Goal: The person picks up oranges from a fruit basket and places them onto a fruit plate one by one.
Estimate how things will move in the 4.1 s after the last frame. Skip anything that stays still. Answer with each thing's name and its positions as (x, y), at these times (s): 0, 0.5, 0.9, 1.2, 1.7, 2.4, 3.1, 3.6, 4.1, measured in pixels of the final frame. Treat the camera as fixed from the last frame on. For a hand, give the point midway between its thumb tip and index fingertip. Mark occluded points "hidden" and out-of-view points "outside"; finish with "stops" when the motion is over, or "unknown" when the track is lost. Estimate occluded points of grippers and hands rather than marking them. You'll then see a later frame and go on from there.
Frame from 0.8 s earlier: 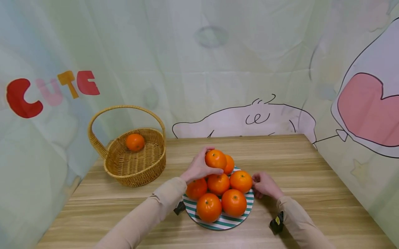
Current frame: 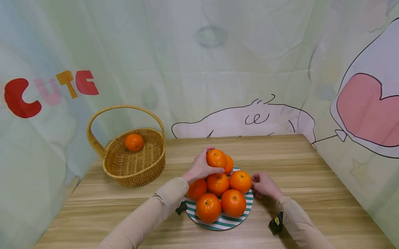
left hand: (212, 157) (212, 158) (210, 158) (206, 155) (199, 147) (181, 136) (176, 135) (171, 133) (171, 133)

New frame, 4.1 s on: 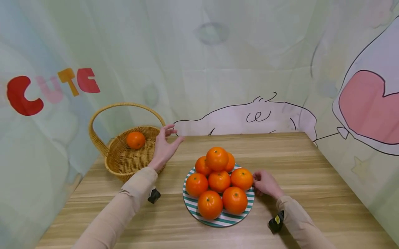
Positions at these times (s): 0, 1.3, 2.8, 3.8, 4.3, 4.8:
left hand: (172, 131) (160, 129) (139, 134) (137, 140) (136, 142) (131, 145)

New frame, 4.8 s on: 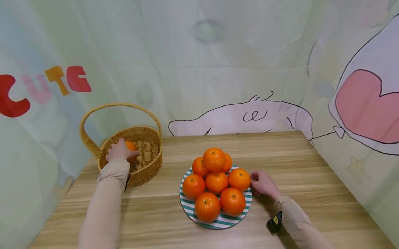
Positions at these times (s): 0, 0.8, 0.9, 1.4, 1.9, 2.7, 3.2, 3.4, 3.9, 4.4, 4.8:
orange: (129, 148) (143, 138) (146, 138) (157, 137) (168, 137) (188, 147) (197, 153) (202, 158) (215, 177) (217, 184) (217, 184)
left hand: (125, 146) (141, 135) (143, 134) (156, 133) (164, 137) (186, 145) (195, 152) (201, 156) (212, 174) (214, 180) (213, 181)

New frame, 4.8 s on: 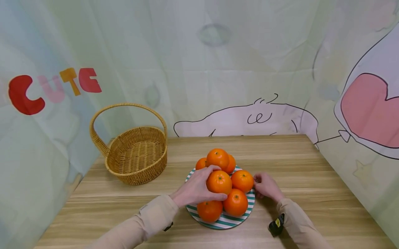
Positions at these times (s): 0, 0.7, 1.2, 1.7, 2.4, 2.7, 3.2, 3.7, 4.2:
orange: (219, 183) (220, 184) (224, 182) (231, 181) (234, 178) stops
left hand: (216, 181) (217, 182) (221, 179) (228, 177) (231, 174) stops

